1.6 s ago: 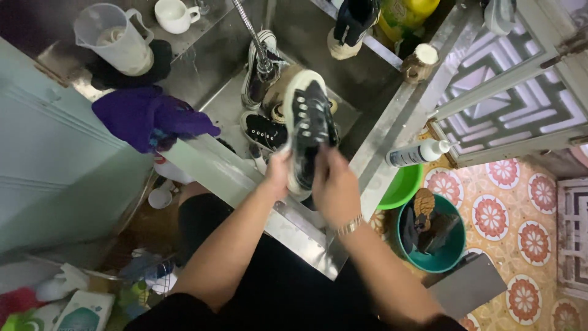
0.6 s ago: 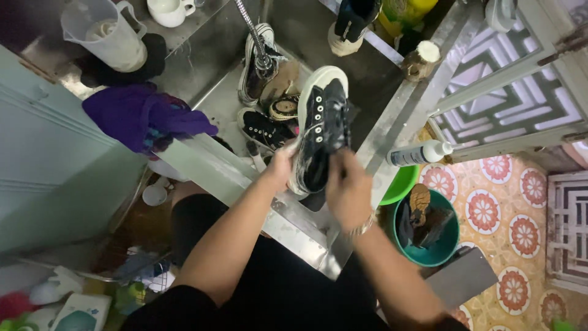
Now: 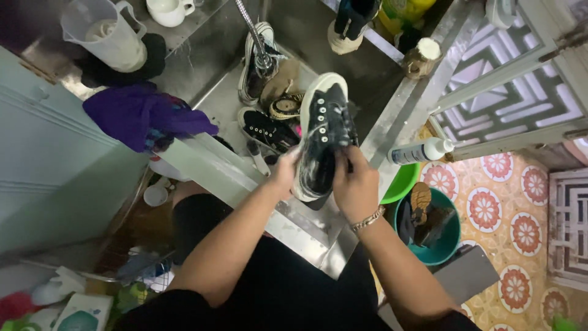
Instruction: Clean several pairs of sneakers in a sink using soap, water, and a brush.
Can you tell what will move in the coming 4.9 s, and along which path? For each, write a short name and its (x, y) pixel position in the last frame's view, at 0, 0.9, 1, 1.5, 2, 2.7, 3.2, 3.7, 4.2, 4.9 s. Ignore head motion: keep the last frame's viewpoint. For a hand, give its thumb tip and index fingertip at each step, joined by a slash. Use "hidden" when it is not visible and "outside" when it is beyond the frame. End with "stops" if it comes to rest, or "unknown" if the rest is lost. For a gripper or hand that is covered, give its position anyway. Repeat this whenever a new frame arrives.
black sneaker with white sole: (322, 136) (300, 106) (301, 115) (304, 103) (320, 125) (304, 113) (321, 126) (311, 123) (305, 115) (301, 118)
black scrub brush: (344, 133) (312, 129) (315, 131) (315, 135) (338, 129) (317, 142) (345, 127) (330, 141) (321, 143) (317, 156)
left hand: (291, 138)/(307, 142) (292, 122)/(312, 124) (286, 119)/(308, 120) (290, 119)/(311, 123) (293, 127)/(315, 132) (292, 130)/(311, 130) (296, 131)/(312, 134) (288, 131)/(307, 132) (286, 125)/(304, 122) (291, 134)/(308, 135)
right hand: (335, 156)/(336, 156) (320, 152)/(321, 147) (327, 151)/(328, 148) (326, 162)/(325, 161) (336, 146)/(336, 147) (329, 165)/(328, 159) (343, 151)/(344, 148) (334, 164)/(333, 162) (327, 168)/(328, 160) (332, 179)/(331, 175)

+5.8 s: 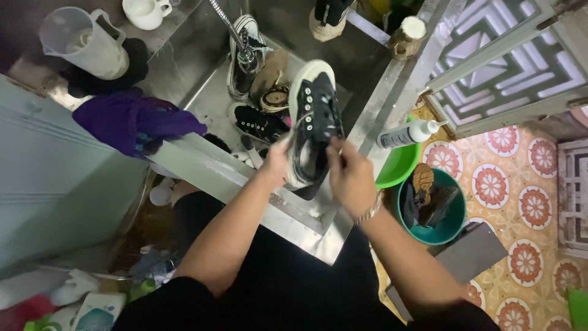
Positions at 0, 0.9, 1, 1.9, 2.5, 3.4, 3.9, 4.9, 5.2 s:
black sneaker with white sole: (312, 121) (309, 118) (305, 115) (306, 118) (267, 102) (294, 117) (303, 108) (301, 113) (287, 114)
black scrub brush: (331, 127) (332, 125) (323, 142) (324, 121) (336, 152) (332, 82) (347, 79) (344, 81) (327, 81)
left hand: (287, 133)/(304, 134) (283, 126)/(301, 123) (284, 126)/(299, 121) (285, 126)/(304, 128) (251, 114)/(279, 110) (223, 72)/(215, 48) (211, 17)/outside (241, 74)/(245, 85) (237, 48)/(254, 48)
right hand: (328, 155)/(329, 147) (334, 160)/(338, 159) (328, 170)/(330, 165) (322, 148)/(323, 145) (346, 183)/(342, 172) (302, 105)/(310, 109) (313, 93)/(324, 98) (311, 96)/(324, 103) (297, 96)/(303, 95)

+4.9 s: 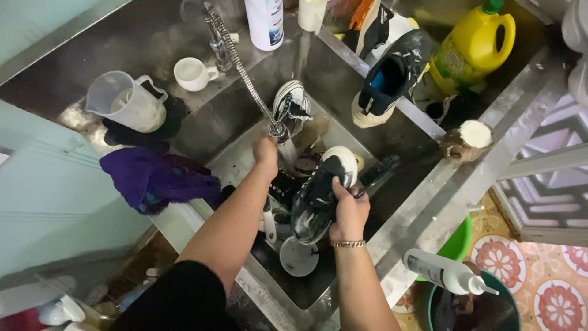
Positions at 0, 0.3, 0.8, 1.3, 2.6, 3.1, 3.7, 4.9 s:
black sneaker with white sole: (322, 195) (307, 192) (296, 191) (296, 183) (319, 170) (330, 165) (310, 173) (339, 164)
black scrub brush: (377, 173) (358, 168) (338, 166) (340, 158) (371, 163) (388, 167) (362, 163) (401, 179)
chrome flexible faucet sprayer: (266, 110) (269, 110) (276, 116) (275, 116) (276, 121) stops
left hand: (275, 130)/(278, 137) (266, 124)/(287, 122) (285, 134)/(292, 119) (285, 135)/(296, 123) stops
right hand: (337, 179)/(350, 190) (321, 176)/(328, 176) (304, 180)/(306, 174) (302, 177)/(310, 175) (333, 163)/(341, 166) (347, 160)/(356, 176) (319, 155)/(333, 166) (361, 152)/(362, 161)

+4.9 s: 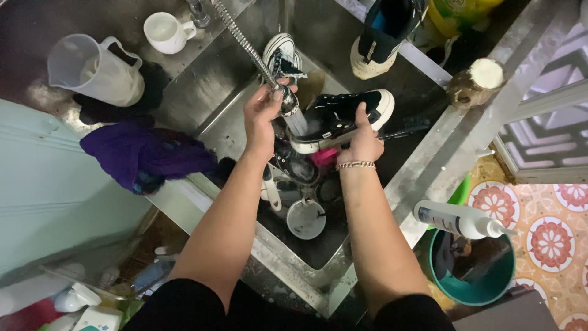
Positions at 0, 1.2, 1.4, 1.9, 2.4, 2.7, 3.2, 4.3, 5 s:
black sneaker with white sole: (338, 120) (325, 115) (307, 133) (296, 155) (284, 208) (296, 214) (264, 186) (272, 171) (307, 175)
black scrub brush: (404, 130) (373, 175) (393, 105) (359, 114) (320, 154) (385, 124) (318, 200) (295, 230) (323, 186)
chrome flexible faucet sprayer: (269, 75) (256, 66) stops
left hand: (278, 91)/(287, 80) (235, 16)/outside (219, 17)/outside (261, 133)/(278, 145) (263, 199)/(296, 208) (271, 209)/(299, 212) (244, 188)/(281, 194) (255, 177)/(284, 178) (288, 189)/(310, 183)
right hand: (361, 104)/(362, 114) (324, 124)/(349, 116) (322, 120)/(337, 130) (321, 130)/(316, 128) (296, 210)/(309, 187) (332, 171)/(350, 172) (333, 212)/(332, 193) (331, 263)/(330, 239) (321, 201)/(325, 191)

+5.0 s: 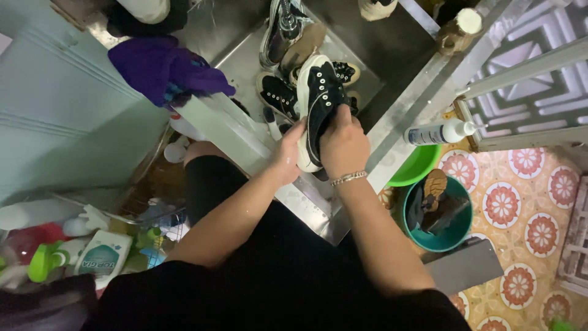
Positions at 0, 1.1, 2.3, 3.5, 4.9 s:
black sneaker with white sole: (319, 109) (334, 90) (339, 102) (303, 105) (339, 95)
black scrub brush: (336, 109) (353, 119) (362, 102) (502, 19) (361, 99)
left hand: (302, 120)/(320, 118) (307, 105)/(326, 104) (311, 111)/(327, 109) (288, 109)/(307, 106) (314, 105)/(331, 99)
right hand: (334, 121)/(338, 114) (347, 139)/(349, 134) (354, 122)/(355, 121) (513, 41)/(514, 35) (354, 114)/(355, 115)

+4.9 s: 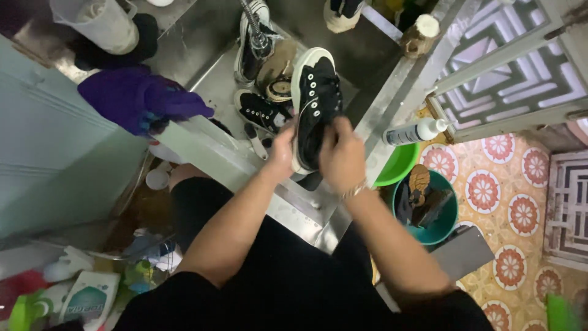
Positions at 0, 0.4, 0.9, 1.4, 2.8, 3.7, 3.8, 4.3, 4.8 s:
black sneaker with white sole: (314, 109) (321, 111) (300, 102) (322, 114) (292, 102) (315, 119) (295, 108) (316, 120) (304, 107)
black scrub brush: (334, 112) (337, 114) (311, 142) (336, 135) (306, 149) (336, 119) (313, 150) (338, 126) (316, 157)
right hand: (329, 127)/(330, 127) (328, 135)/(329, 133) (325, 165)/(324, 159) (331, 151)/(331, 147) (322, 175)/(321, 166) (337, 151)/(339, 154) (329, 171)/(332, 176) (342, 150)/(345, 152) (331, 180)/(332, 174)

